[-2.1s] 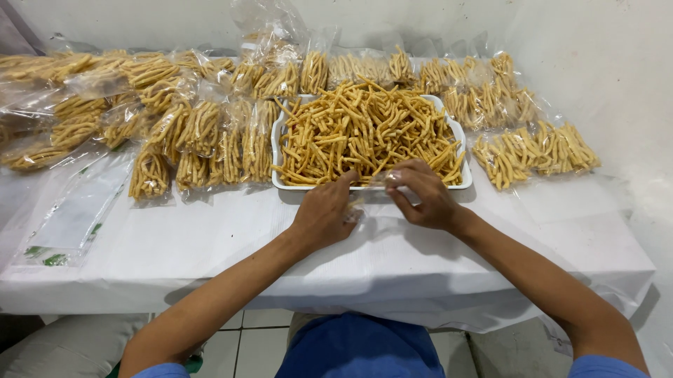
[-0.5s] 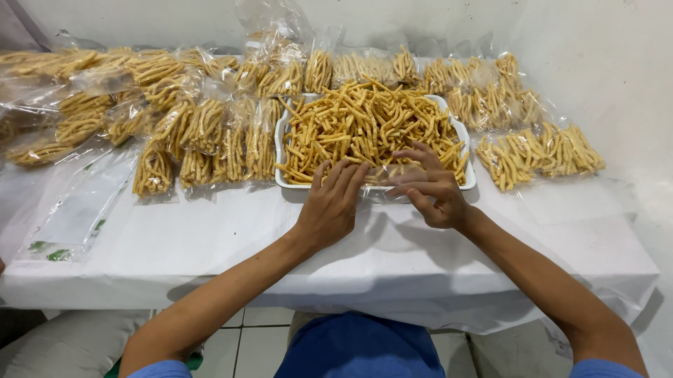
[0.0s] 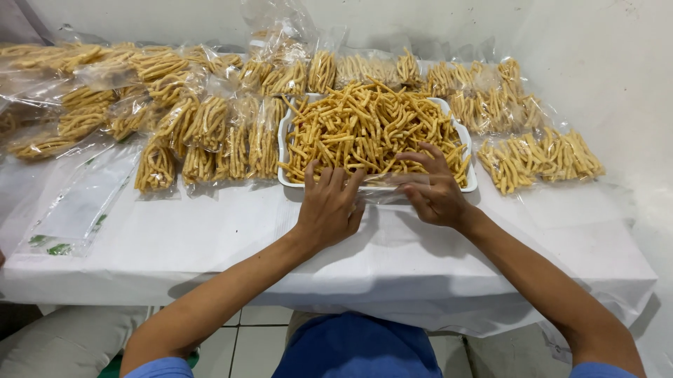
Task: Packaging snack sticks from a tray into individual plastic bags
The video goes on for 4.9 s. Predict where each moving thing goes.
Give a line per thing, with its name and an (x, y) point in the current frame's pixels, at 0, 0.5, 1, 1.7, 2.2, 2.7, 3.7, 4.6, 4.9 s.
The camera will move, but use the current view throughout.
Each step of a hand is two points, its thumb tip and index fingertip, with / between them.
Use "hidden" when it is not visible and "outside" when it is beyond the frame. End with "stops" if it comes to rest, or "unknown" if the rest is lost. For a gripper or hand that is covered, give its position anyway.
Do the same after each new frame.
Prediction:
clear plastic bag: (379, 188) (378, 185) (380, 181) (383, 169) (386, 173) (383, 179) (381, 181) (377, 188) (382, 185)
yellow snack stick: hidden hidden hidden hidden hidden (458, 135) (394, 167) (376, 183) hidden
right hand: (405, 189)/(396, 193) (405, 187)/(398, 185) (402, 204)/(398, 189) (462, 149)/(442, 160) (421, 159)/(411, 158) (456, 139)/(482, 122) (410, 163)/(416, 154) (394, 197)/(389, 187) (419, 172)/(415, 177)

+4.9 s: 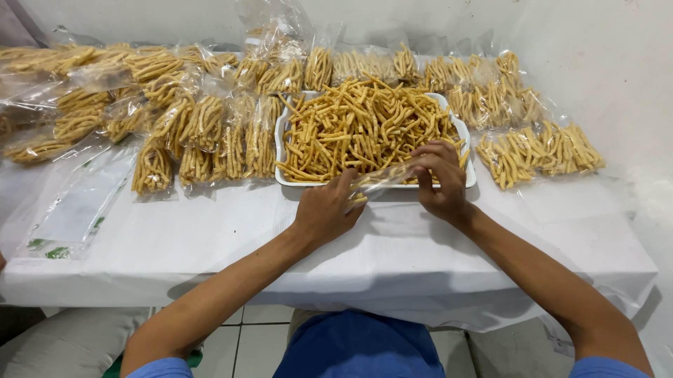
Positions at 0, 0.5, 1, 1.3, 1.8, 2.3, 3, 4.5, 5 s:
yellow snack stick: hidden hidden hidden hidden (443, 131) (431, 141) (386, 173) hidden hidden
left hand: (363, 205)/(356, 179) (362, 202)/(353, 172) (363, 202)/(353, 169) (361, 202)/(351, 168) (362, 202)/(352, 169) (363, 203)/(352, 167) (365, 208)/(363, 173) (370, 206)/(369, 182) (366, 205)/(363, 178)
right hand: (415, 169)/(412, 173) (440, 133)/(433, 129) (434, 134)/(432, 129) (432, 139)/(432, 126) (440, 136)/(440, 115) (449, 131)/(453, 120) (397, 174)/(403, 165) (388, 189)/(383, 189) (405, 176)/(397, 183)

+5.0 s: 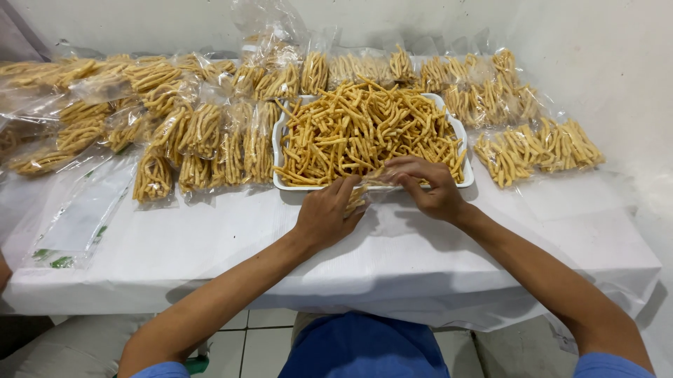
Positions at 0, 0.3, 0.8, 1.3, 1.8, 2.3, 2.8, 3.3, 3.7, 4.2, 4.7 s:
clear plastic bag: (374, 186) (376, 186) (385, 179) (385, 179) (385, 181) (382, 174) (379, 178) (379, 182) stops
yellow snack stick: hidden hidden hidden hidden hidden (436, 142) (391, 168) (375, 181) (377, 178) stops
left hand: (363, 207)/(360, 180) (360, 208)/(358, 180) (348, 205)/(355, 181) (350, 206)/(357, 181) (369, 213)/(360, 178) (372, 205)/(356, 171) (367, 203)/(355, 173) (363, 202)/(357, 174) (365, 201)/(361, 176) (370, 202)/(366, 177) (371, 202)/(366, 179)
right hand: (401, 176)/(394, 183) (403, 174)/(401, 183) (418, 144)/(418, 132) (414, 154)/(408, 134) (419, 143)/(416, 135) (457, 133)/(451, 135) (406, 164)/(414, 158) (396, 176)/(398, 171) (391, 180)/(392, 173) (388, 180)/(392, 176) (392, 175)/(397, 173)

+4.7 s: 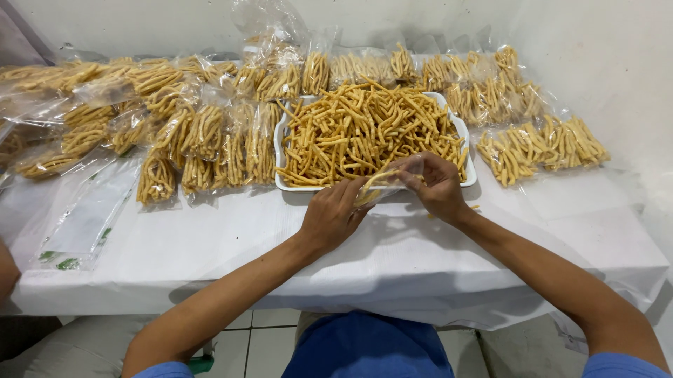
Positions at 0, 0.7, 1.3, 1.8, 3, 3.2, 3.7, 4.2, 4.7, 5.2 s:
clear plastic bag: (382, 185) (380, 190) (378, 189) (382, 185) (387, 186) (389, 182) (384, 189) (380, 199) stops
yellow snack stick: (453, 212) (453, 212) (453, 212) (453, 212) (458, 171) (420, 172) (385, 183) (380, 195) hidden hidden
left hand: (372, 203)/(367, 180) (369, 207)/(368, 184) (373, 214)/(364, 181) (358, 213)/(361, 180) (365, 209)/(356, 187) (377, 207)/(357, 189) (375, 212)/(364, 185) (374, 217)/(367, 190) stops
right hand: (393, 175)/(398, 173) (382, 197)/(374, 192) (392, 185)/(391, 191) (411, 177)/(414, 185) (490, 169)/(487, 165) (446, 170)/(437, 164) (407, 176)/(405, 176) (398, 193)/(396, 185) (391, 197)/(383, 198) (418, 209)/(386, 196)

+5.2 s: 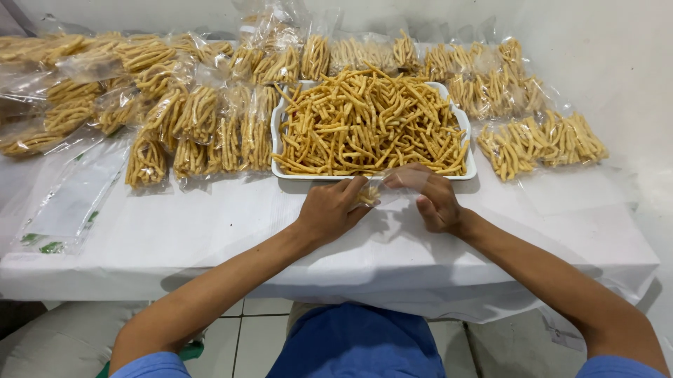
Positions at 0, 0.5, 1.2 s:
left hand: (370, 205)/(366, 182) (365, 209)/(365, 186) (357, 203)/(360, 186)
right hand: (421, 202)/(387, 187) (415, 181)/(422, 189) (425, 142)/(421, 143)

